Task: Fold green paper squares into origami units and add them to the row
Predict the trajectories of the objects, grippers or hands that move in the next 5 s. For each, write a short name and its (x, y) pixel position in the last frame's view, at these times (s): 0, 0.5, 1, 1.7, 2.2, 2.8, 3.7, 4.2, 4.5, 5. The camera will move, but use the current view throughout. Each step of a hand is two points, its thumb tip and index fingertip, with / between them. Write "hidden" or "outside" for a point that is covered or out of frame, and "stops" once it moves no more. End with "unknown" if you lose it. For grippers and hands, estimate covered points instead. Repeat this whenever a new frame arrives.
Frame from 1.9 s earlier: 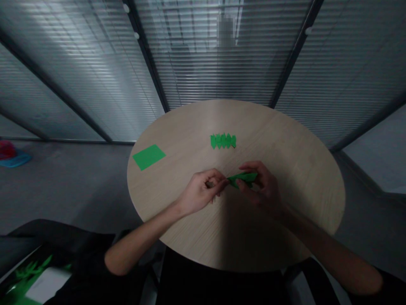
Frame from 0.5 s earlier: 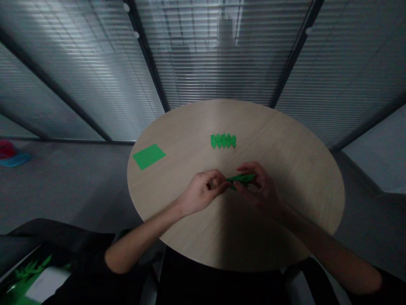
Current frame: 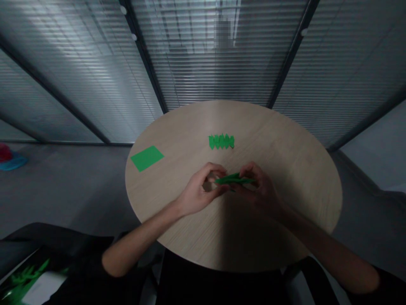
green folded paper origami unit: (233, 179) (223, 177) (220, 185) (215, 185) stops
left hand: (228, 188)/(225, 177) (223, 183)/(222, 177) (227, 191)/(230, 186) (227, 187)/(223, 185) stops
right hand: (231, 184)/(242, 179) (235, 180)/(236, 181) (233, 187)/(234, 185) (233, 184)/(235, 185) (233, 185)/(234, 185) (234, 182)/(235, 184) (233, 182)/(232, 182) (231, 184)/(231, 184) (232, 182)/(232, 185) (229, 185)/(230, 188)

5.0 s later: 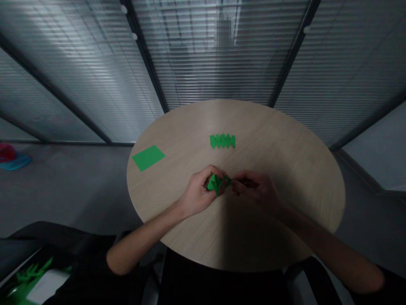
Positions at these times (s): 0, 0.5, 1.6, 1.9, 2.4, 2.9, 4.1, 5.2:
green folded paper origami unit: (216, 183) (216, 183) (219, 180) (221, 181) (219, 183) (222, 182) (228, 181) (227, 173)
left hand: (224, 186)/(222, 183) (226, 186)/(224, 184) (224, 186)/(222, 177) (225, 187)/(225, 177) (227, 187)/(227, 182) (229, 189)/(227, 178) (229, 192)/(236, 171) (220, 173)/(220, 173)
right hand: (231, 184)/(231, 187) (231, 183)/(232, 190) (232, 182)/(231, 183) (232, 181)/(233, 184) (233, 184)/(233, 186) (231, 183)/(230, 187) (233, 181)/(232, 184) (239, 177)/(236, 169)

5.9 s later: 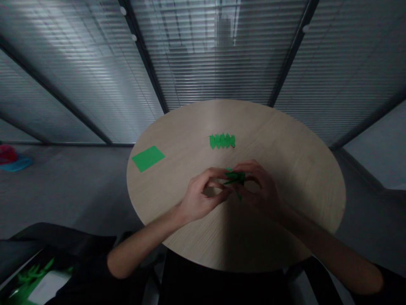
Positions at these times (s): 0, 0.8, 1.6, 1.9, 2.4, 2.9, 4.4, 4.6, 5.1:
left hand: (229, 192)/(229, 178) (228, 186)/(228, 185) (227, 184)/(228, 183) (225, 184)/(228, 184) (223, 177)/(221, 169) (228, 179)/(225, 176) (227, 183)/(228, 181) (227, 184)/(228, 181) (223, 180)/(223, 178)
right hand: (235, 184)/(234, 174) (234, 184)/(231, 178) (235, 184)/(233, 184) (235, 183)/(234, 184) (235, 181)/(234, 181) (235, 180)/(236, 182) (234, 184)/(235, 185) (233, 184)/(235, 185) (240, 180)/(237, 178)

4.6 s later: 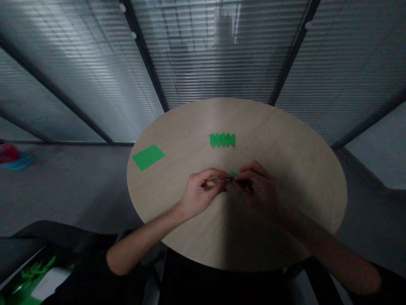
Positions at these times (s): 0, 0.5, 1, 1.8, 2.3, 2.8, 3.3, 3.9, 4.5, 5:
green folded paper origami unit: (233, 180) (233, 183) (230, 184) (228, 183) (230, 183) (229, 184) (228, 188) (228, 185) stops
left hand: (227, 183)/(229, 180) (223, 179)/(223, 177) (223, 184)/(224, 180) (219, 187)/(222, 182) (223, 192)/(227, 188) (221, 190)/(225, 185) (222, 188)/(223, 183) (221, 186)/(223, 181) (223, 187)/(225, 181) (221, 186)/(226, 181)

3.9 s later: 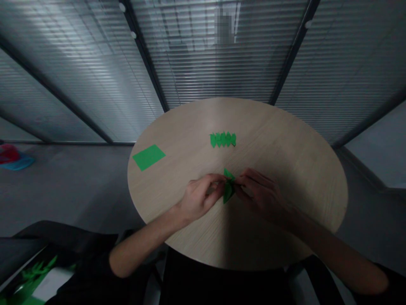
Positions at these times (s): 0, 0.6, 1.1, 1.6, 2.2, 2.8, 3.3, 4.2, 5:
green folded paper origami unit: (229, 185) (229, 184) (229, 184) (229, 184) (228, 181) (228, 179) (228, 175) (231, 179) (233, 181)
left hand: (222, 186)/(223, 181) (223, 186)/(226, 181) (222, 185)/(227, 180) (221, 185)/(227, 182) (220, 184)/(225, 178) (221, 184)/(225, 182) (220, 176)/(212, 173) (225, 187)/(230, 182) (226, 189)/(230, 183)
right hand: (235, 187)/(234, 188) (235, 185)/(234, 186) (236, 184)/(235, 186) (235, 186)/(233, 187) (239, 184)/(235, 186) (239, 181)/(235, 178) (234, 184)/(234, 171) (237, 185)/(234, 180) (239, 188)/(233, 184)

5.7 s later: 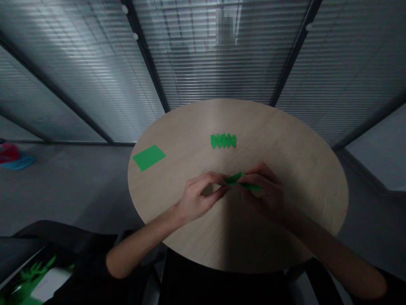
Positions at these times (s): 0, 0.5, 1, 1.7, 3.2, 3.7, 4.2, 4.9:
green folded paper origami unit: (237, 180) (237, 181) (240, 181) (242, 183) (247, 185) (248, 186) (246, 186) (243, 186)

